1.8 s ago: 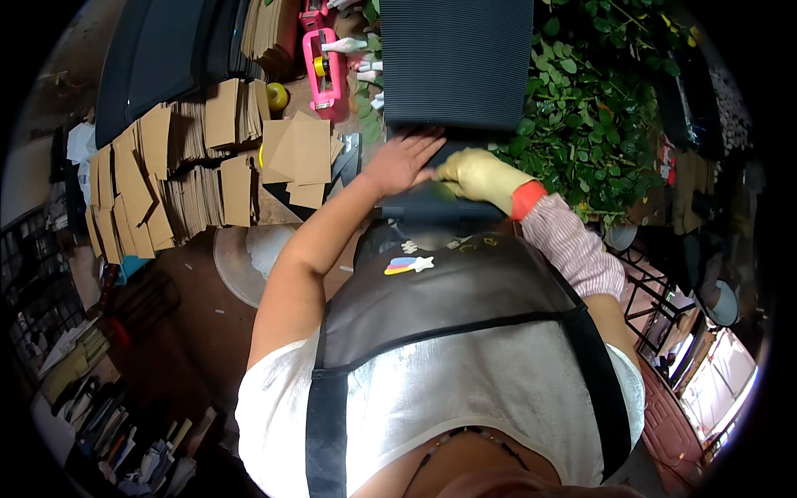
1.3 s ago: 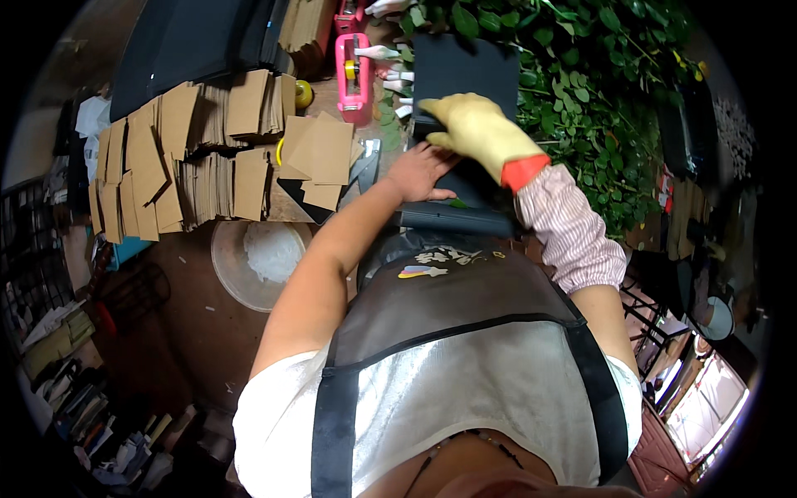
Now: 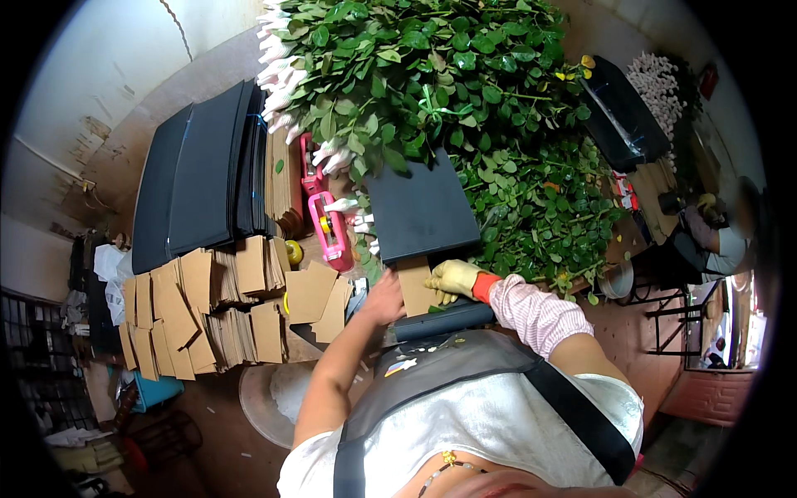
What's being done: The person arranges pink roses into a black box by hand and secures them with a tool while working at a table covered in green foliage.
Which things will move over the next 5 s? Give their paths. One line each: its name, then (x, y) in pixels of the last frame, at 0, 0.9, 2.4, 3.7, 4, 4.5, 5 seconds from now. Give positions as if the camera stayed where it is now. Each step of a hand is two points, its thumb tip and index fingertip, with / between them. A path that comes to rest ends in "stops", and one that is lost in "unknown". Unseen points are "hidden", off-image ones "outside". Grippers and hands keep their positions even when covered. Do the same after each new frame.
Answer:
pink rose with leafy stem: hidden (429, 120) (431, 139) (463, 295) stops
pink rose with leafy stem: hidden hidden hidden hidden hidden (463, 189) (444, 168)
left hand: (413, 303)/(412, 281) (415, 302)/(415, 296) (419, 300)/(420, 293) stops
right hand: (426, 282)/(434, 291) (473, 112)/(460, 106) (543, 149)/(516, 126) (522, 197)/(520, 183) (490, 131)/(495, 128) (567, 193)/(558, 182) (537, 182)/(521, 160)

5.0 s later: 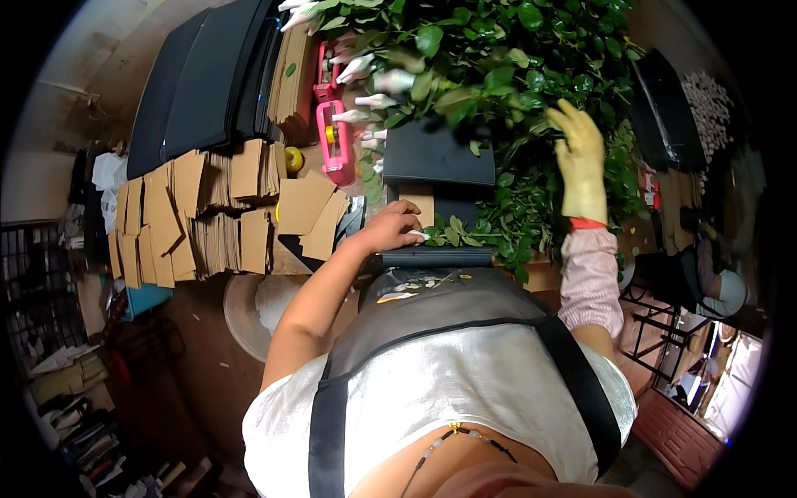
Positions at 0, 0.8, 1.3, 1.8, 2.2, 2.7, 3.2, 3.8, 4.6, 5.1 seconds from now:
pink rose with leafy stem: (467, 97) (470, 216) stops
pink rose with leafy stem: hidden hidden hidden hidden hidden (432, 58) (459, 106) (499, 131) (466, 215) (466, 215)
left hand: (417, 241)/(417, 230) (416, 234)/(419, 220) (417, 229)/(422, 218) (416, 228)/(422, 216) (419, 229)/(423, 218) (412, 229)/(414, 218) (415, 228)/(416, 218) (417, 225)/(413, 213) (415, 228)/(415, 203) (416, 215)/(411, 204)
right hand: (565, 139)/(554, 110) (521, 114)/(519, 93) (528, 113)/(519, 96) (512, 117)/(510, 107) (544, 66)/(538, 48) (533, 46)/(516, 23) (571, 85)/(545, 53) (622, 182)/(607, 154) (557, 196)/(548, 181) (552, 50)/(546, 38)

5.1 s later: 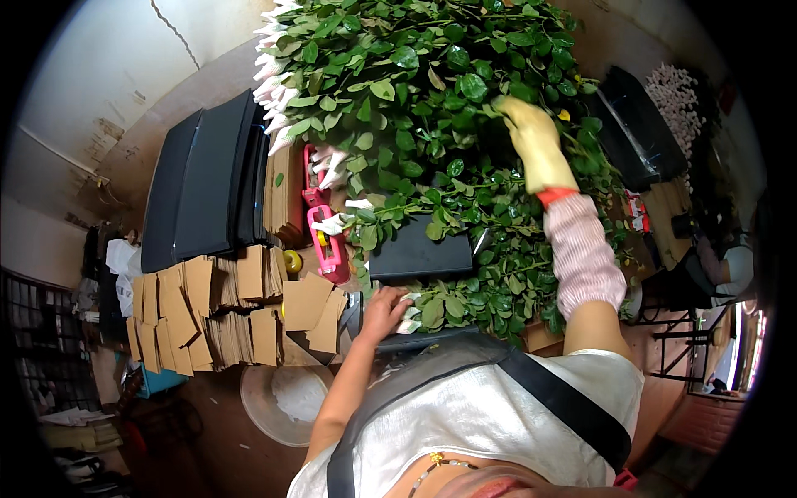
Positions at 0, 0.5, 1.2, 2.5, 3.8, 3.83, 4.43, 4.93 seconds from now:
pink rose with leafy stem: (430, 112) (466, 291) (465, 291) hidden hidden hidden hidden hidden
pink rose with leafy stem: hidden hidden hidden (422, 240) (423, 280) (422, 281) (416, 282) (423, 284)
white mesh bud sleeves: hidden hidden hidden hidden (402, 305) (402, 305) (402, 305) (358, 289)
left hand: (409, 303)/(404, 293) (407, 300)/(396, 280) (418, 301)/(413, 282) (406, 304)/(394, 288) (403, 291)/(398, 290) (402, 291)/(397, 290) (391, 282)/(388, 285) (354, 289)/(361, 294)
right hand: (507, 118)/(500, 107) (583, 261)/(577, 251) (469, 74)/(465, 62) (537, 207)/(519, 192) (424, 281)/(439, 282) (424, 282)/(438, 282) (451, 316)/(439, 296) (432, 284)/(441, 281)

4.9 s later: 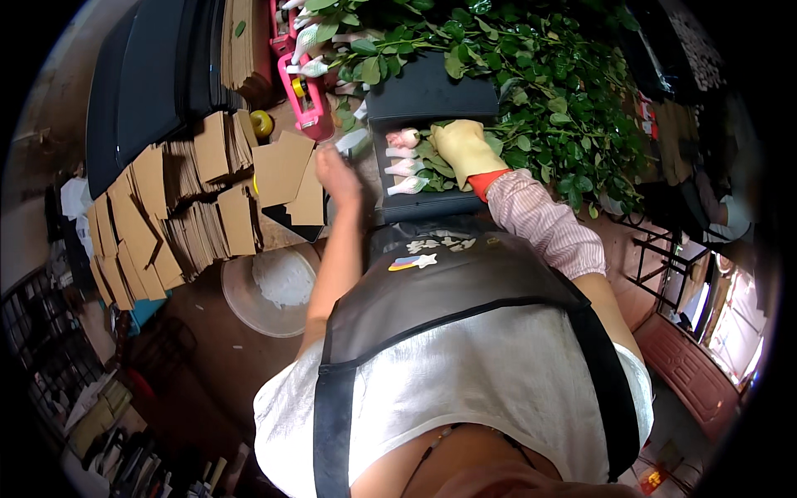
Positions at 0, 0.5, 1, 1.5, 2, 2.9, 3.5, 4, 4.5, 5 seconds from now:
pink rose with leafy stem: (438, 183) (438, 183) (438, 183) (438, 183) (438, 183) (417, 185) (425, 185) stops
white mesh bud sleeves: (349, 142) (377, 154) (371, 171) (385, 169) (368, 195) (246, 310) hidden hidden hidden hidden
left hand: (339, 146)/(347, 151) (373, 150)/(371, 159) (383, 164)/(375, 171) (402, 169)/(391, 177) (377, 184)/(363, 189) (301, 257)/(290, 262) (409, 194)/(388, 146) (409, 179)/(386, 141) (410, 175)/(392, 147) (409, 163)/(390, 149)
right hand: (432, 138)/(441, 135) (430, 148)/(436, 132) (437, 161)/(431, 130) (436, 154)/(430, 130) (430, 180)/(424, 165) (439, 181)/(437, 180) (433, 183)/(431, 178) (423, 172)/(428, 168) (419, 156)/(419, 152) (420, 141)/(419, 130)

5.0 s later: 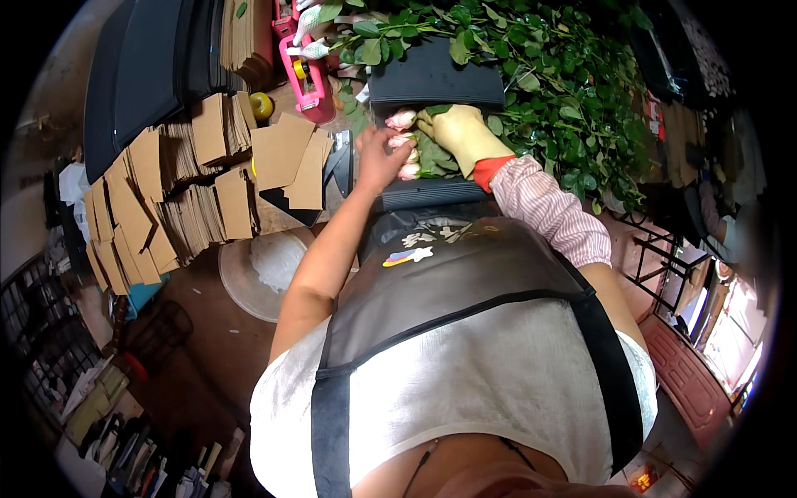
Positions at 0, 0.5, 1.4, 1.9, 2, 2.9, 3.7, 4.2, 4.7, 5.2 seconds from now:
black corrugated wrapping sheet: (436, 97) (436, 97) (436, 97) (436, 97) (436, 97) (435, 82) (440, 161) (434, 134) (445, 116) (445, 116)
brown cardboard piece: (281, 151) (281, 151) (281, 151) (281, 151) (281, 151) (281, 151) (281, 151) (281, 151) (274, 163) (415, 143)
pink rose with leafy stem: (418, 118) (417, 118) (411, 116) (399, 123) (392, 124) (437, 121) hidden hidden hidden hidden
left hand: (412, 150)/(394, 134) (411, 146)/(385, 120) (408, 132)/(385, 124) (407, 134)/(388, 123) (405, 137)/(388, 124) (406, 134)/(385, 123) (416, 152)/(409, 131) (431, 167)/(440, 122) (431, 147)/(438, 117) (437, 165)/(440, 128)
right hand: (424, 128)/(424, 117) (424, 131)/(421, 122) (431, 125)/(430, 119) (420, 141)/(414, 119) (419, 144)/(412, 127) (523, 82)/(508, 66) (455, 166)/(437, 129) (442, 195)/(437, 176) (286, 135)/(265, 125) (427, 155)/(437, 158)

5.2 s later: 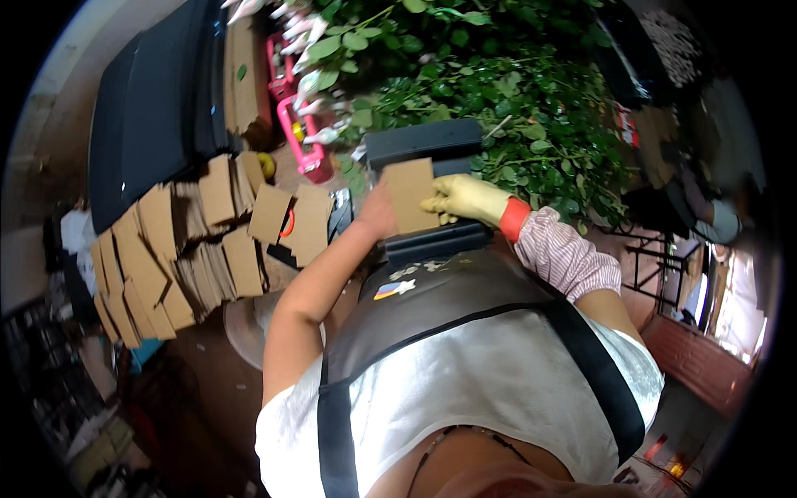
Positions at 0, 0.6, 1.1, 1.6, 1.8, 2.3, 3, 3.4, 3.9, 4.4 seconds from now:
pink rose with leafy stem: hidden hidden (354, 33) (354, 33) (354, 33) (374, 21) outside (305, 104) outside (470, 207)
left hand: (430, 212)/(429, 178) (402, 208)/(404, 198) (402, 223)/(400, 203) (398, 222)/(399, 203) (401, 220)/(401, 206) (401, 216)/(402, 203) (398, 215)/(399, 200) (398, 218)/(398, 204) (401, 216)/(401, 201) (410, 229)/(407, 197)
right hand: (421, 205)/(429, 206) (418, 206)/(438, 212) (423, 117)/(414, 96) (480, 74)/(463, 61) (475, 84)/(460, 61) outside outside (315, 107)/(301, 92) (525, 24)/(509, 10) (535, 206)/(527, 196)

